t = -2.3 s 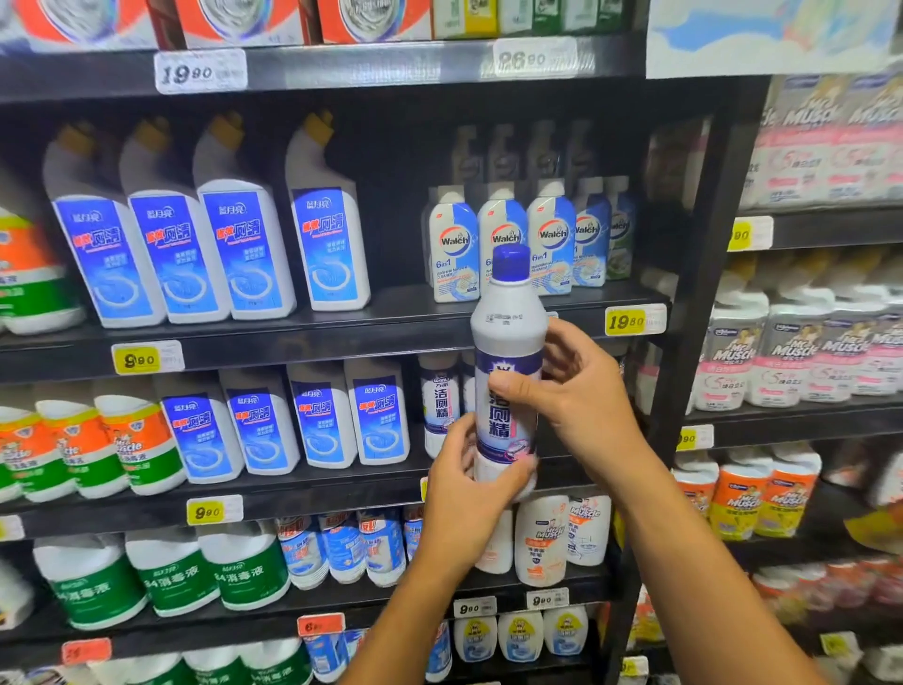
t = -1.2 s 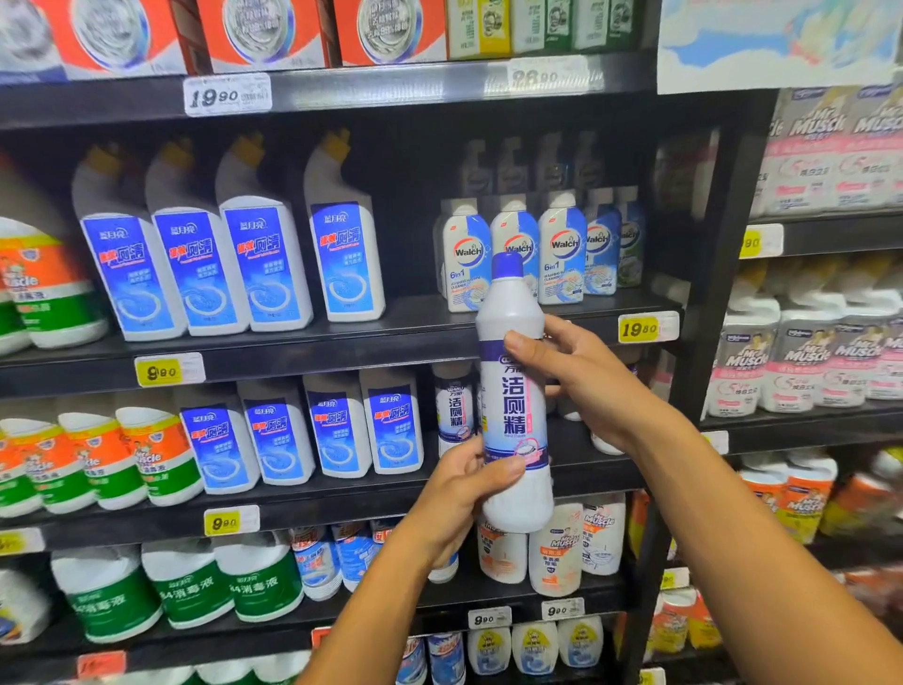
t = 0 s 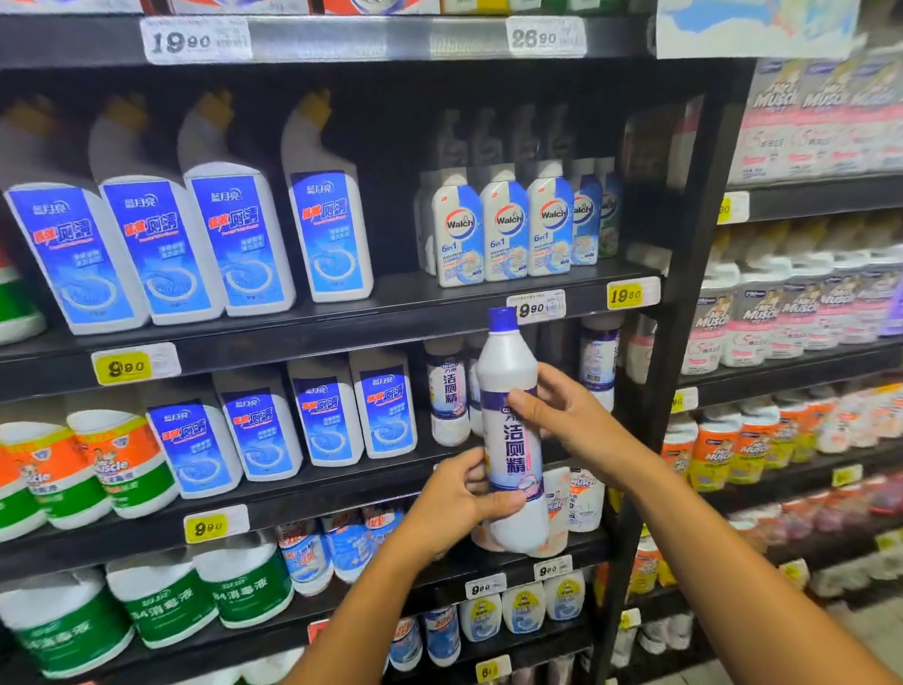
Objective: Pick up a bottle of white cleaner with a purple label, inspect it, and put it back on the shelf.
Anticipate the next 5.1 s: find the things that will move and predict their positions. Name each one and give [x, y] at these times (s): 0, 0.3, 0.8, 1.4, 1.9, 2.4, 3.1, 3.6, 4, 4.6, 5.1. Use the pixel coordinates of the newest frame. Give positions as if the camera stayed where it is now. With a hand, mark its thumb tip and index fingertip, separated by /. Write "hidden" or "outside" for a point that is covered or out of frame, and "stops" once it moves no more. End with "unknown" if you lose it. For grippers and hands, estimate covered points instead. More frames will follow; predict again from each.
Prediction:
white cleaner bottle with purple label: [511, 435] [553, 463] [588, 441] [556, 375] [540, 372] [532, 374] [532, 383] stops
white cleaner bottle with purple label: [598, 362] [598, 362] [598, 362] [598, 362] [598, 362] [598, 362] [594, 365] [586, 381] [585, 430] [533, 452] [475, 483]
left hand: [519, 507]/[517, 466] [562, 521]/[558, 494] [601, 483]/[591, 467] [480, 425]/[465, 413] [469, 429]/[450, 403] [474, 428]/[452, 402] [520, 443]/[522, 419] [559, 445]/[545, 421] [631, 475]/[599, 459] [566, 513]/[561, 492] [492, 555]/[497, 520]
right hand: [511, 406]/[502, 372] [536, 424]/[531, 404] [569, 409]/[562, 404] [538, 351]/[538, 350] [525, 370]/[534, 362] [525, 385]/[530, 367] [587, 361]/[605, 347] [576, 374]/[595, 364] [585, 423]/[593, 415] [540, 426]/[524, 417] [468, 456]/[452, 446]

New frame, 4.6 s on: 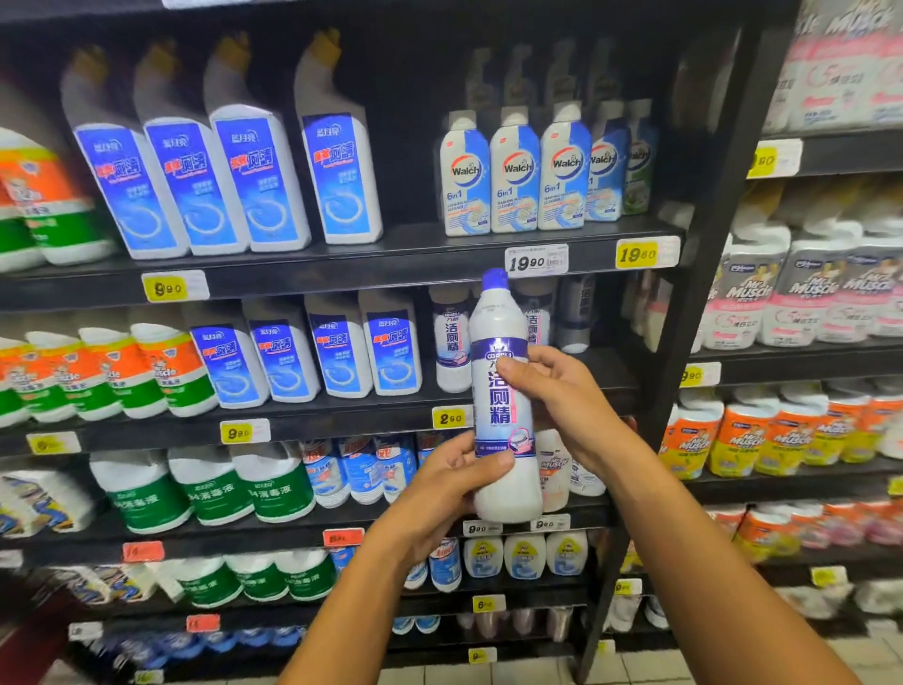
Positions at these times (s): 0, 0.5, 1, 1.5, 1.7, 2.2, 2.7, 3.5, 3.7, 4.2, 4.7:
white cleaner bottle with purple label: [502, 400] [428, 416] [417, 383] [449, 360] [464, 356] [467, 329] [461, 290] [453, 286] [467, 284] [457, 276] [447, 282]
left hand: [508, 453]/[517, 437] [412, 471]/[435, 448] [417, 449]/[417, 395] [452, 425]/[453, 369] [464, 443]/[453, 365] [470, 395]/[468, 354] [472, 339]/[478, 321] [454, 310]/[464, 299] [442, 261]/[459, 254] [432, 237]/[461, 255] [463, 345]/[457, 297]
right hand: [494, 371]/[491, 364] [400, 383]/[405, 378] [393, 441]/[391, 347] [437, 414]/[437, 321] [456, 369]/[454, 305] [474, 290]/[455, 270] [451, 252]/[438, 231] [438, 216]/[436, 210] [445, 185]/[430, 221] [438, 181]/[422, 223] [436, 229]/[430, 202]

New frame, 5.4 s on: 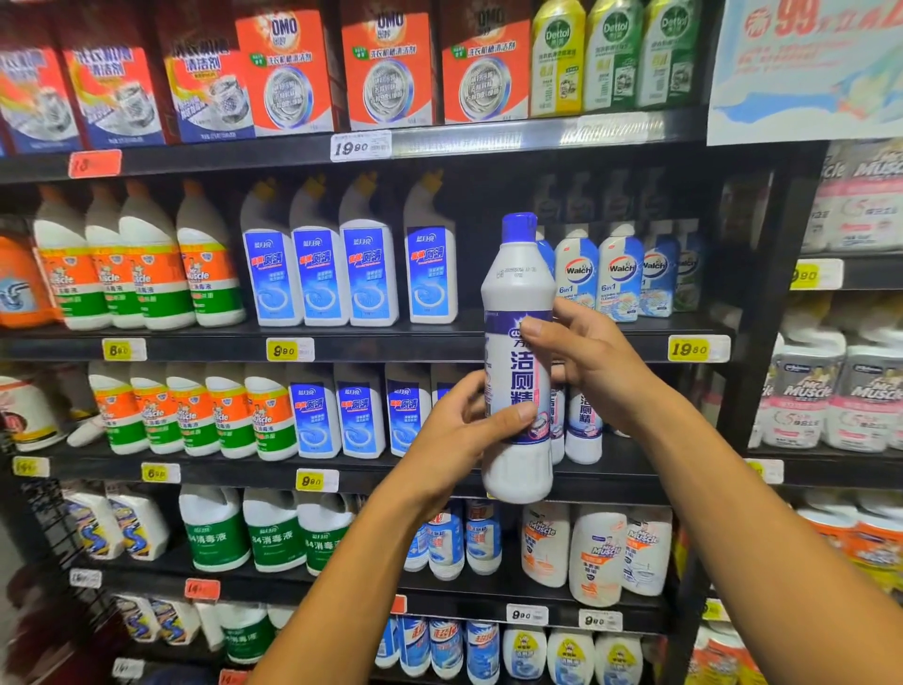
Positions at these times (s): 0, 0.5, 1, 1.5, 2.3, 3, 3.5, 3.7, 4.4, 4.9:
white cleaner bottle with purple label: [518, 363] [519, 369] [525, 365] [504, 372] [512, 378] [495, 354] [508, 378] [516, 380] [520, 383] [518, 369]
left hand: [531, 415]/[526, 379] [528, 420]/[523, 385] [558, 442]/[507, 378] [506, 430]/[529, 401] [532, 439]/[522, 397] [505, 409]/[493, 348] [517, 434]/[514, 394] [524, 418]/[524, 398] [520, 335]/[525, 360] [525, 400]/[521, 385]
right hand: [519, 328]/[506, 310] [527, 327]/[502, 316] [503, 326]/[517, 312] [527, 315]/[502, 324] [516, 349]/[507, 321] [495, 403]/[494, 317] [512, 335]/[504, 317] [515, 312]/[514, 288] [506, 297]/[501, 319] [518, 304]/[517, 275]

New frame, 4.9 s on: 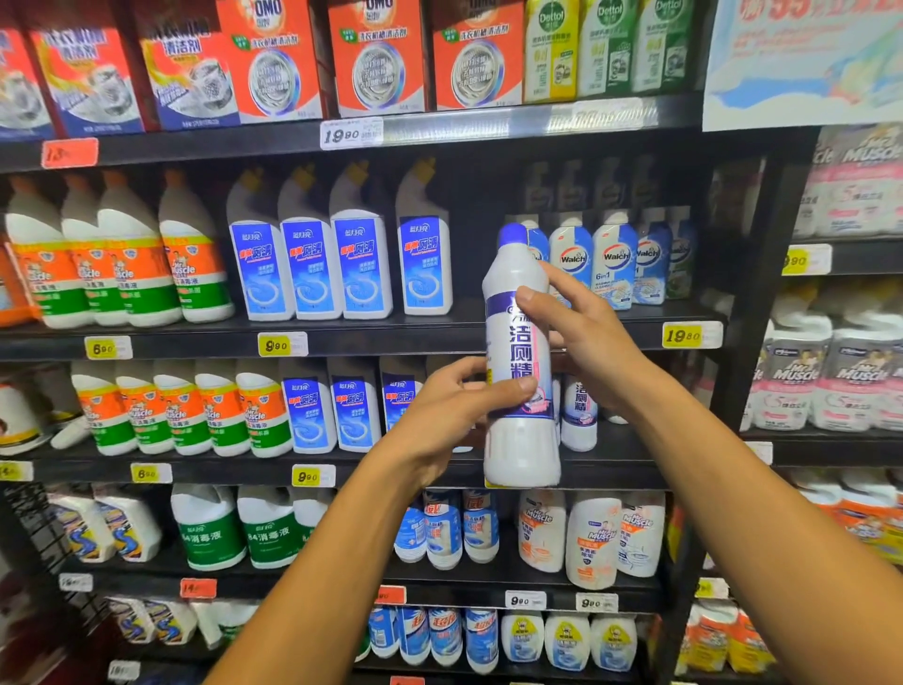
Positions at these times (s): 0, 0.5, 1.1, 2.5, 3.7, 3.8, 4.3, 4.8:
white cleaner bottle with purple label: [519, 359] [512, 349] [504, 363] [526, 392] [657, 421] [650, 411] [634, 401] [630, 404]
left hand: [528, 389]/[522, 375] [523, 416]/[517, 371] [501, 392]/[499, 340] [533, 449]/[537, 407] [583, 453]/[577, 442] [554, 441]/[546, 431] [510, 425]/[480, 406] [512, 436]/[498, 415]
right hand: [519, 293]/[516, 264] [514, 329]/[503, 298] [502, 410]/[496, 328] [522, 356]/[519, 345] [649, 374]/[650, 381] [647, 366]/[656, 375] [633, 370]/[640, 381] [630, 429]/[636, 408]

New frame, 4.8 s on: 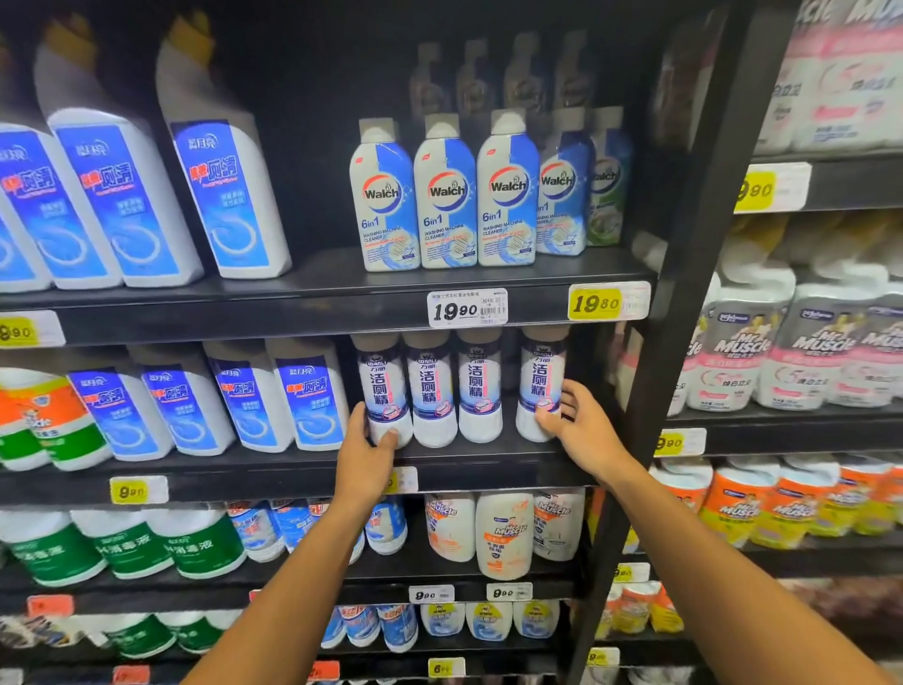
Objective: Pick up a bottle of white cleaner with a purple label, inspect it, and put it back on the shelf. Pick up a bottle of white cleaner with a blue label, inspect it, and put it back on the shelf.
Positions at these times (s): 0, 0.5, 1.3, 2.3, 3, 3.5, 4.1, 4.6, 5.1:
white angled-neck bottle with blue label and yellow cap: [310, 397] [310, 397] [310, 397] [305, 396] [224, 507] [195, 504] [183, 502] [105, 447] [80, 459]
left hand: [390, 432]/[376, 403] [393, 435]/[374, 403] [288, 512]/[298, 500] [122, 531]/[136, 527] [184, 594]/[238, 549] [191, 633]/[234, 545] [172, 614]/[222, 550] [113, 586]/[158, 500] [52, 591]/[127, 505]
right hand: [538, 417]/[550, 388] [527, 418]/[539, 387] [374, 434]/[362, 442] [291, 398]/[325, 391] [194, 505]/[260, 486] [158, 486]/[192, 422] [173, 397]/[184, 417] [84, 397]/[98, 370] [52, 398]/[103, 370]

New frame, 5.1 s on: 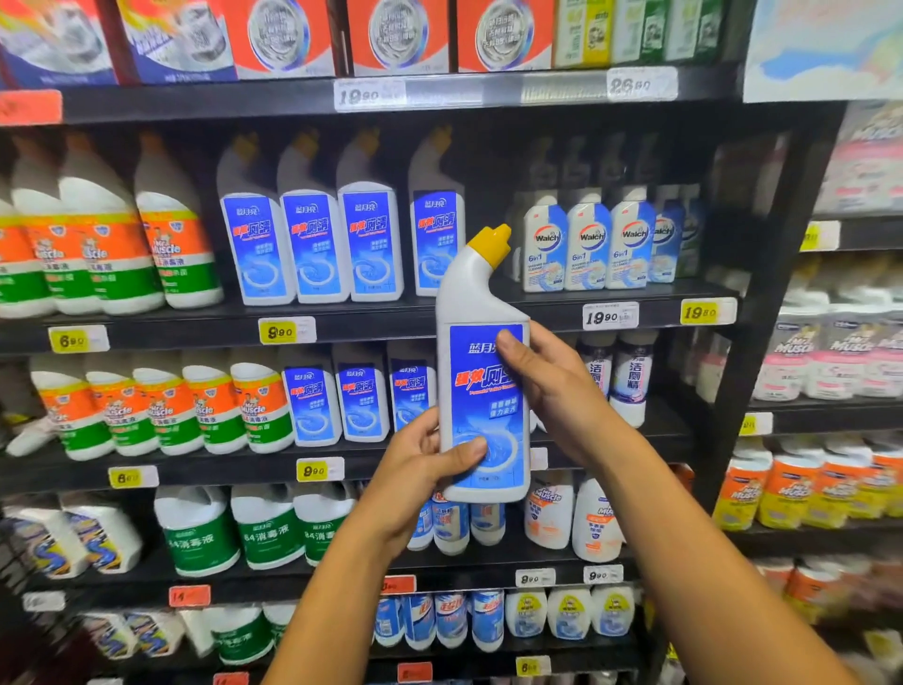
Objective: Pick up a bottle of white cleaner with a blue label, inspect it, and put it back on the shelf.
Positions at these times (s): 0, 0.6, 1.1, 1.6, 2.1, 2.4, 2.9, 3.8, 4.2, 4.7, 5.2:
white angled-neck bottle with blue label and yellow cap: [483, 376] [475, 385] [455, 379] [452, 367] [448, 391] [448, 388] [457, 417] [454, 401] [450, 396] [452, 367] [451, 397]
left hand: [485, 445]/[482, 413] [480, 457]/[471, 422] [451, 449]/[461, 425] [502, 461]/[446, 388] [451, 468]/[462, 427] [450, 461]/[459, 425] [445, 432]/[463, 413] [461, 450]/[433, 359] [455, 478]/[433, 379] [477, 453]/[414, 358] [481, 493]/[455, 393]
right hand: [498, 334]/[479, 329] [494, 344]/[473, 344] [497, 315]/[457, 328] [454, 329]/[457, 321] [461, 317]/[453, 322] [467, 314]/[455, 318] [466, 326]/[462, 341] [469, 321]/[461, 302] [469, 344]/[473, 294] [435, 360]/[458, 312] [451, 448]/[454, 333]

